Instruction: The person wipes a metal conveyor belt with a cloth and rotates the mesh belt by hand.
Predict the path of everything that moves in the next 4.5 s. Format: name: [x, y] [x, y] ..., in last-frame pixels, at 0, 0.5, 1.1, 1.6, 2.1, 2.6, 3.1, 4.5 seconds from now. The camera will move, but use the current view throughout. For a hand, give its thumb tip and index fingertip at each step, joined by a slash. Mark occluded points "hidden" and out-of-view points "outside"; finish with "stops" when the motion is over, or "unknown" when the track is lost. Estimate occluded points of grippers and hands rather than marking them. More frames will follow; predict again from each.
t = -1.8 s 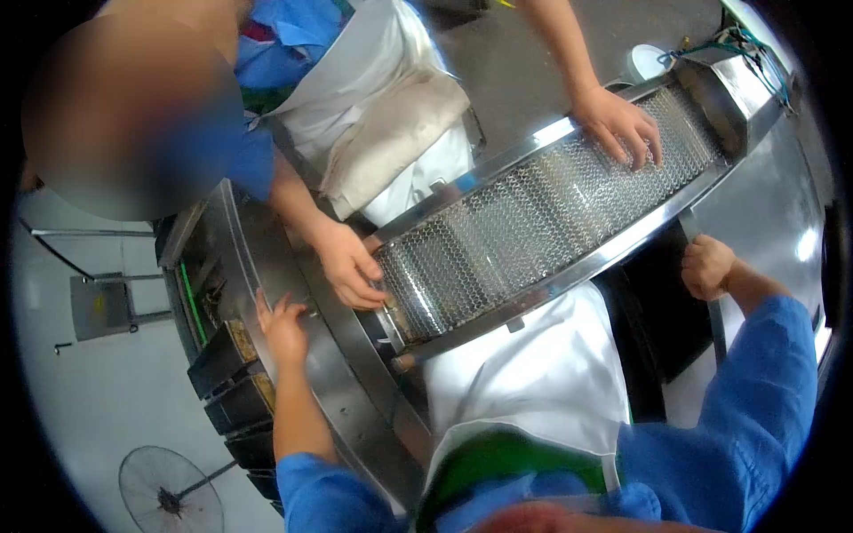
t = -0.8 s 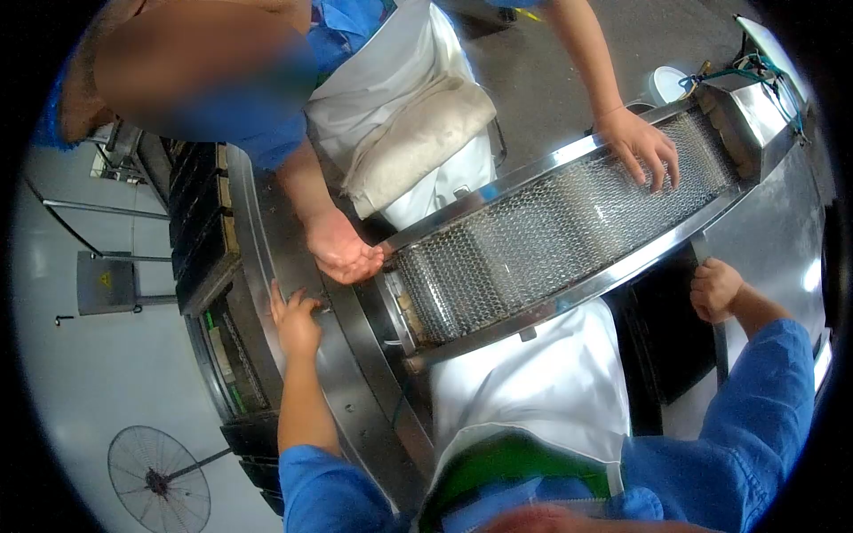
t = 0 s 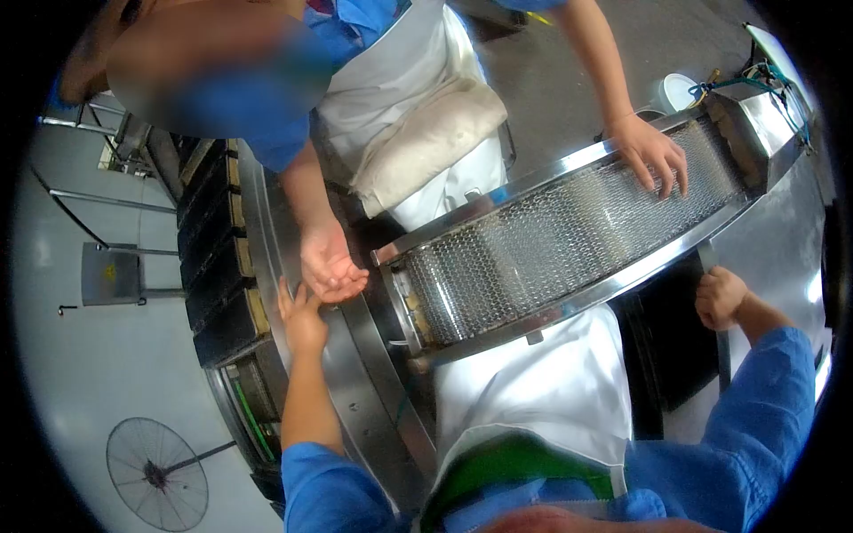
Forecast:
left hand: [315, 311]/[324, 299] [314, 312]/[323, 303] [314, 312]/[324, 301] [313, 310]/[323, 301] [315, 309]/[326, 304] [314, 311]/[325, 304] [313, 315]/[309, 315] [316, 329]/[316, 334]

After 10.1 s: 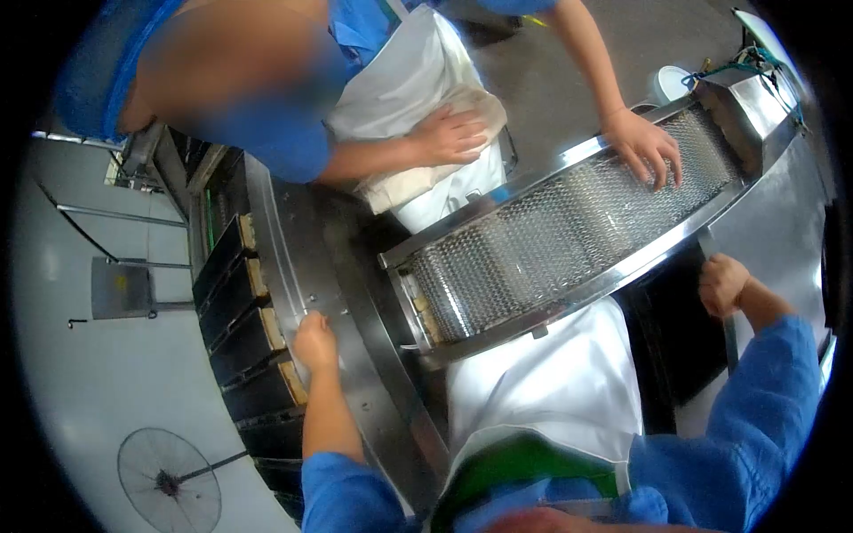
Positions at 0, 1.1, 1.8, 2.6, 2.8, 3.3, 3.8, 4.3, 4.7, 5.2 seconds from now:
left hand: [323, 317]/[320, 323] [322, 320]/[319, 326] [321, 320]/[319, 324] [321, 320]/[318, 325] [320, 321]/[320, 325] [343, 334]/[335, 315] [326, 321]/[319, 294] [318, 319]/[322, 296] [321, 323]/[333, 303] [324, 321]/[336, 311]

